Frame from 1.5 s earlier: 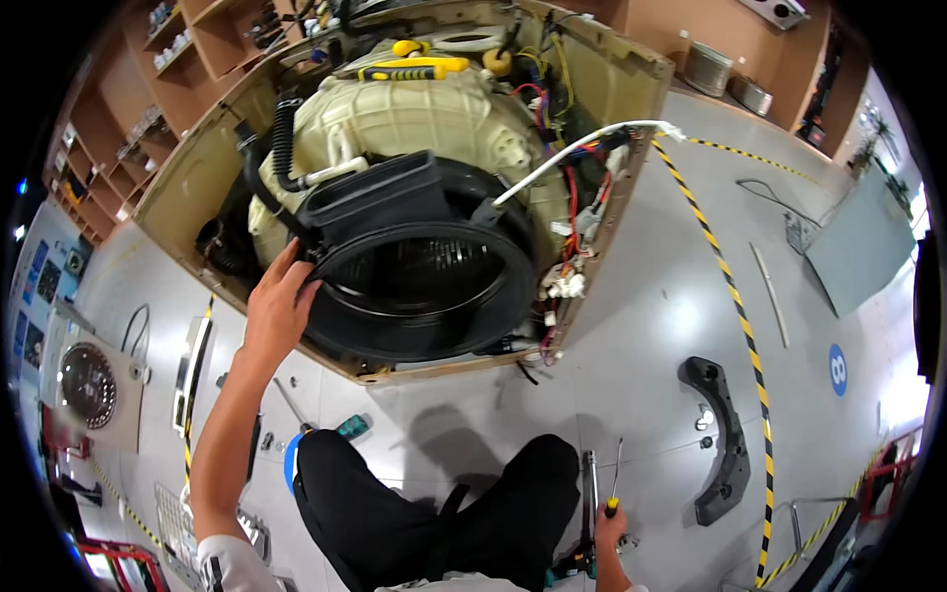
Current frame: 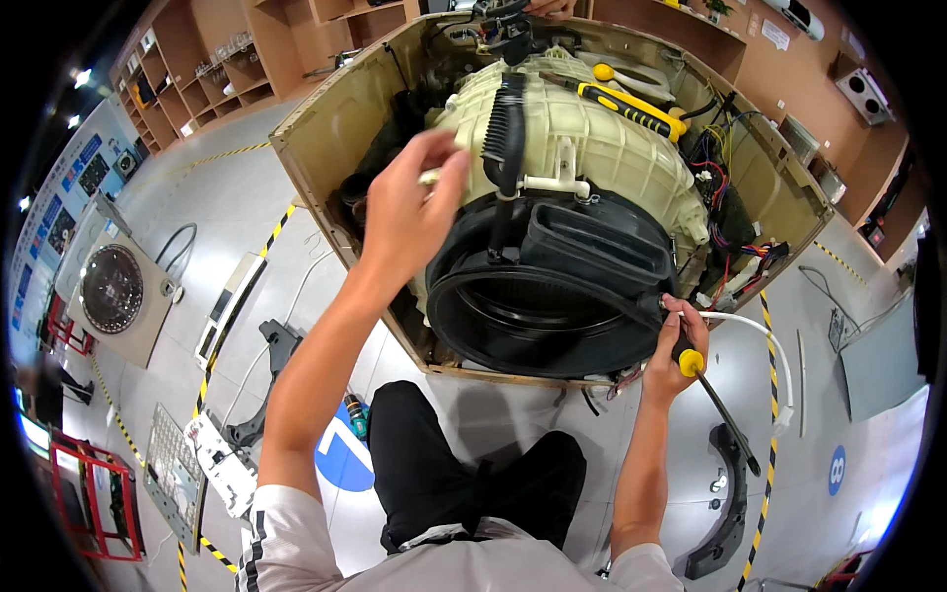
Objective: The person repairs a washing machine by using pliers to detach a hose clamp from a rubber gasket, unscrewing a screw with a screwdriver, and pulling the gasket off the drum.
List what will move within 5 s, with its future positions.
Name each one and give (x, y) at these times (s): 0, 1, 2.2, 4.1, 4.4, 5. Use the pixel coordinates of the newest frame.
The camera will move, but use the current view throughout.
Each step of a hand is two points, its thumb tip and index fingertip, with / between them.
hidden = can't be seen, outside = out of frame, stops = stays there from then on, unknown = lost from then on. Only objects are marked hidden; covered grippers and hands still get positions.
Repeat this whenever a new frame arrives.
yellow and black screwdriver: (700, 374) (688, 397) (696, 399) (702, 396) (702, 396) (690, 397)
black rubber door gasket: (550, 289) (558, 280) (557, 281) (580, 270) (578, 271) (598, 283)
smooth bent black hose: (507, 170) (507, 170) (525, 152) (472, 216) (460, 253) (454, 258)
corrugated black hose: (499, 130) (433, 177) (477, 128) (500, 129) stops
left hand: (463, 156)/(453, 136) (467, 182)/(468, 159) (507, 193)/(497, 144) (474, 267)/(465, 224) (472, 286)/(459, 247) (431, 267)/(429, 236)
right hand: (672, 317)/(681, 301) (662, 342)/(677, 328) (668, 345)/(684, 330) (674, 341)/(686, 330) (673, 342)/(685, 330) (662, 336)/(671, 323)

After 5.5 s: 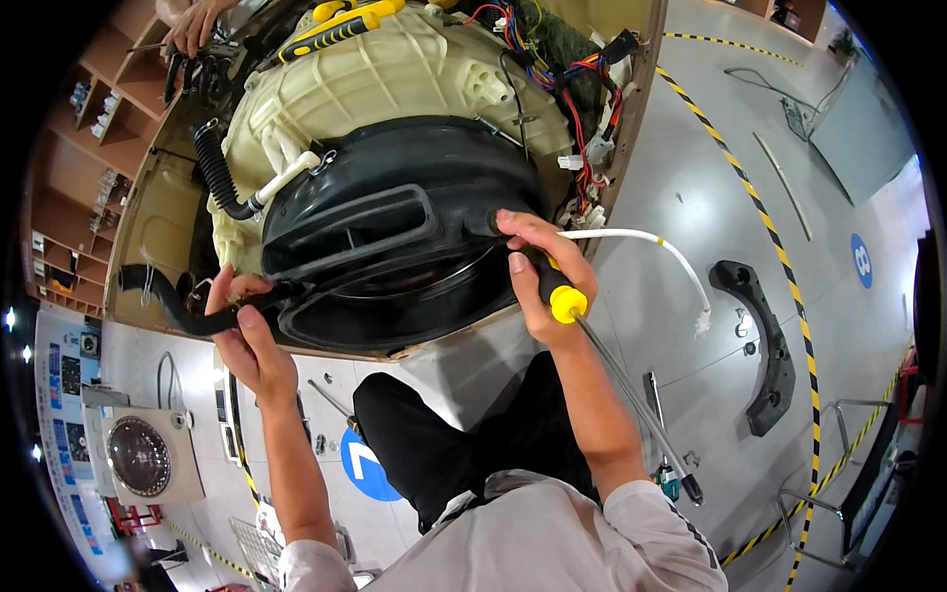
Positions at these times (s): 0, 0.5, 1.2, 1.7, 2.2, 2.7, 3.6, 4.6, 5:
yellow and black screwdriver: (579, 318) (615, 265) (642, 228) (640, 226) (611, 223) (582, 256) (539, 303) (566, 291) (578, 272)
black rubber door gasket: (397, 241) (403, 249) (379, 253) (387, 239) (377, 261) (411, 241) (409, 245) (393, 239) (409, 237)
smooth bent black hose: (192, 323) (192, 255) (192, 255) (192, 255) (192, 255) (192, 255) (192, 255) (192, 255) (262, 206)
left hand: (247, 301)/(224, 263) (351, 290)/(260, 236) (327, 286)/(295, 244) (325, 284)/(297, 245) (309, 310)/(282, 283) (304, 327)/(296, 298) (305, 321)/(299, 295) (362, 264)/(296, 206) (363, 309)/(359, 305)
right hand: (520, 253)/(521, 228) (533, 221)/(536, 183) (572, 192)/(589, 160) (571, 197)/(594, 169) (533, 194)/(545, 163) (551, 246)/(559, 228) (524, 276)/(541, 271) (545, 269)/(561, 266) (549, 257)/(567, 251)

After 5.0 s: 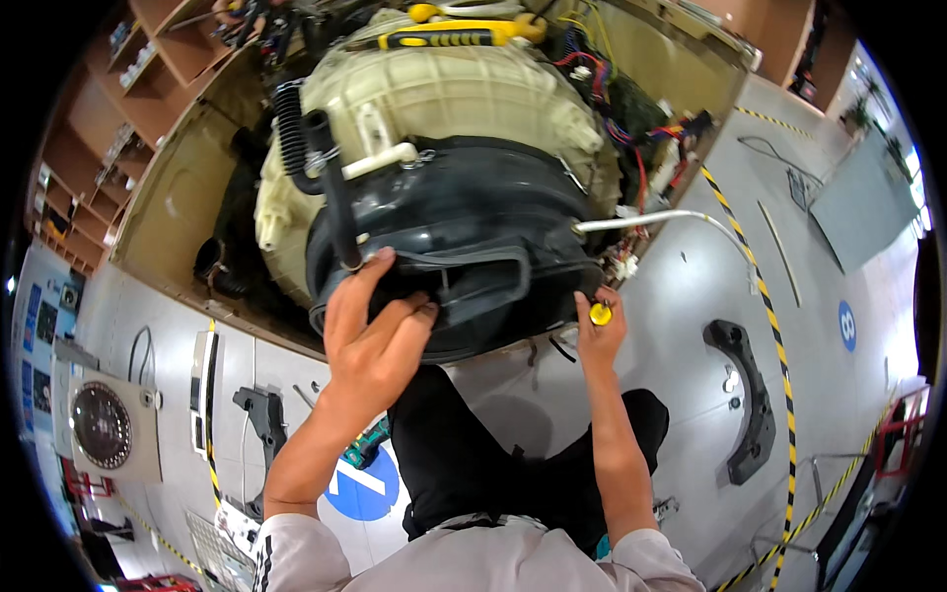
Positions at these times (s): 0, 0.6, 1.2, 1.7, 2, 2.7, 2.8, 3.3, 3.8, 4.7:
yellow and black screwdriver: (601, 314) (678, 308) (574, 87) (491, 109) (501, 108) (511, 107) (510, 108) (518, 114) (751, 324) (644, 455)
black rubber door gasket: (459, 255) (457, 256) (448, 259) (433, 262) (435, 261) (430, 262) (431, 263) (431, 261) (444, 255) (446, 237)
smooth bent black hose: (334, 185) (383, 242) (448, 235) (453, 240) (455, 237) (463, 240) (463, 241) (463, 244) (433, 237) hidden
left hand: (418, 317)/(419, 311) (415, 305)/(416, 298) (424, 309)/(422, 296) (429, 308)/(425, 296) (430, 306)/(425, 293) (438, 301)/(430, 293) (438, 302)/(430, 294) (434, 304)/(429, 291) (418, 303)/(415, 295) (377, 273)/(379, 266)
right hand: (576, 296)/(593, 293) (616, 302)/(622, 266) (480, 127)/(482, 111) (445, 158)/(452, 144) (445, 156)/(454, 144) (449, 157)/(459, 143) (447, 156)/(459, 143) (449, 164)/(457, 146) (657, 305)/(688, 252) (655, 445)/(662, 439)

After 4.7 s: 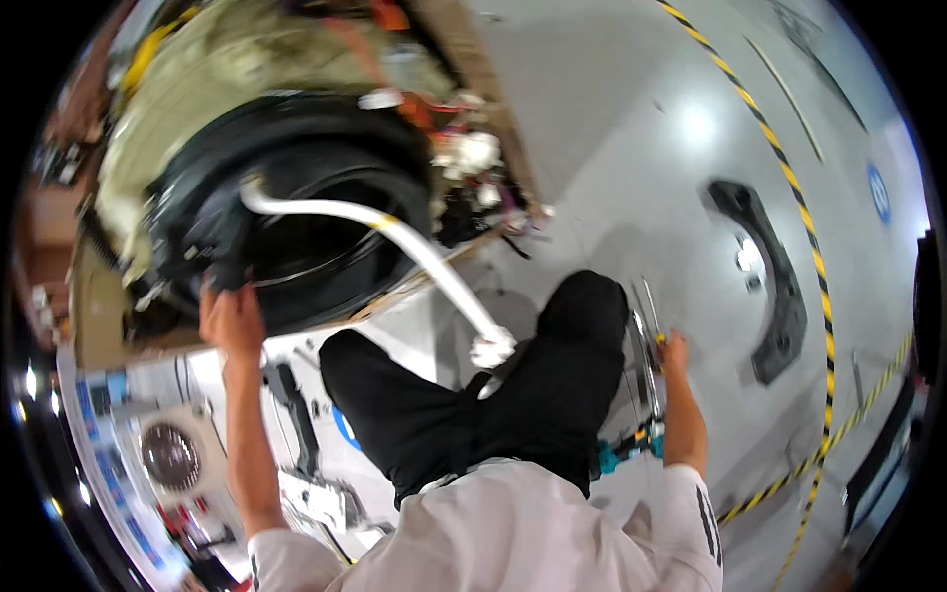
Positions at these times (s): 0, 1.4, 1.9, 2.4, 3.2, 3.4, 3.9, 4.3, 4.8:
yellow and black screwdriver: (658, 334) (624, 355) stops
yellow and black pliers: hidden (121, 104) (121, 72) (152, 102) (186, 150) (224, 135) (254, 132) (249, 114) (236, 112)
black rubber door gasket: (289, 215) (253, 276) (189, 348) (205, 331) (222, 308) (233, 294) (237, 286) stops
smooth bent black hose: hidden (239, 248) (135, 270) (186, 271) (216, 306) (228, 292) (234, 291) (238, 285) (240, 285)
left hand: (240, 285)/(236, 280) (270, 300)/(256, 292) (219, 334)/(161, 327) (219, 297)/(162, 268) (199, 225)/(243, 238) (213, 198)/(244, 205) (241, 213)/(255, 196) (248, 212)/(245, 174) (248, 221)/(240, 173)
right hand: (659, 329)/(667, 320) (107, 94)/(150, 76) (123, 73)/(162, 64) (153, 107)/(198, 97) (213, 146)/(192, 117) (268, 121)/(220, 106) (298, 161)/(288, 124) (296, 132)/(291, 96) (291, 136)/(281, 110)

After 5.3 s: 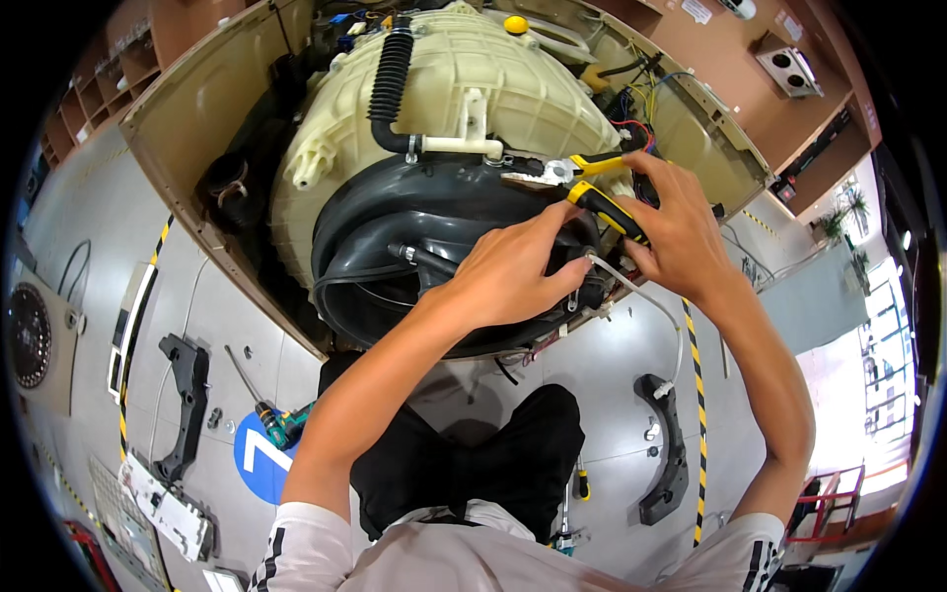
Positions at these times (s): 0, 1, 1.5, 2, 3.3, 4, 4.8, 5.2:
yellow and black pliers: (583, 179) (591, 180) (610, 178) (614, 181) (600, 176) (606, 172) (610, 147) (598, 118)
black rubber door gasket: (451, 256) (441, 260) (423, 265) (445, 258) (451, 254) stops
smooth bent black hose: (438, 263) (436, 257) (431, 262) (543, 218) stops
left hand: (581, 265)/(571, 205) (579, 252)/(572, 239) (567, 293)/(554, 269) (421, 305)/(397, 249) (468, 270)/(476, 262) (459, 293)/(467, 282) (478, 270)/(486, 205) (460, 282)/(484, 220)
right hand: (637, 237)/(626, 202) (638, 225)/(618, 185) (656, 218)/(630, 176) (658, 219)/(633, 177) (626, 211)/(617, 156) (646, 202)/(623, 149) (660, 175)/(637, 119) (665, 135)/(618, 73)

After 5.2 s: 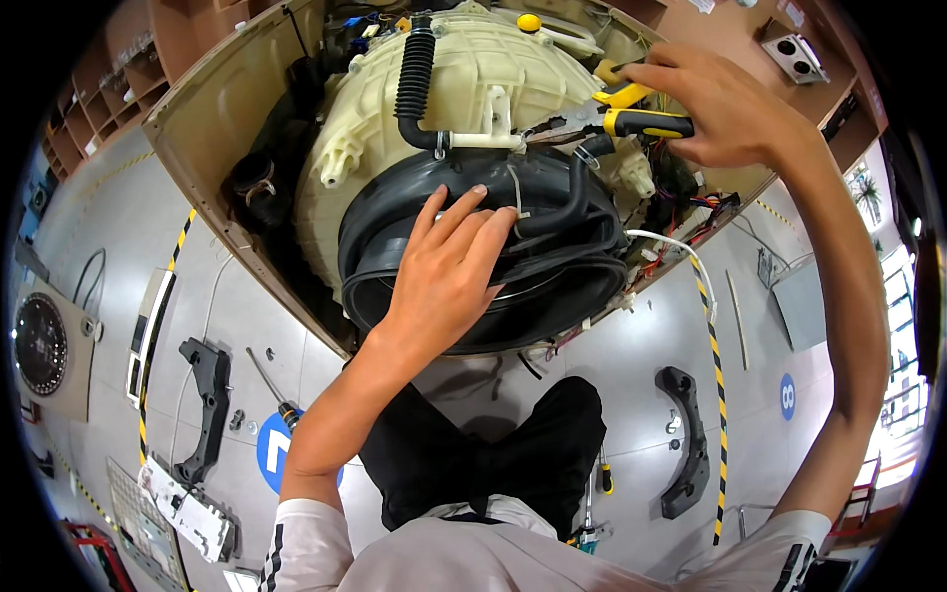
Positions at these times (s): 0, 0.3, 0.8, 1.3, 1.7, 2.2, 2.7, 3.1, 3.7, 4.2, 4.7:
yellow and black pliers: (616, 112) (601, 100) (608, 88) (588, 36) (570, 31) (605, 58) (587, 109) (591, 143) (591, 146) (612, 174) (673, 282)
smooth bent black hose: (570, 212) (570, 212) (570, 212) (570, 212) (570, 212) (590, 239) (582, 269) (581, 290) (578, 287) (582, 308) (571, 279)
right hand: (680, 127)/(632, 68) (681, 119)/(619, 43) (686, 109)/(634, 25) (590, 64)/(617, 32) (569, 53)/(586, 37) (600, 87)/(606, 95) (617, 128)/(597, 145) (634, 168)/(631, 141) (625, 216)/(629, 108) (628, 238)/(657, 168) (687, 312)/(654, 264)

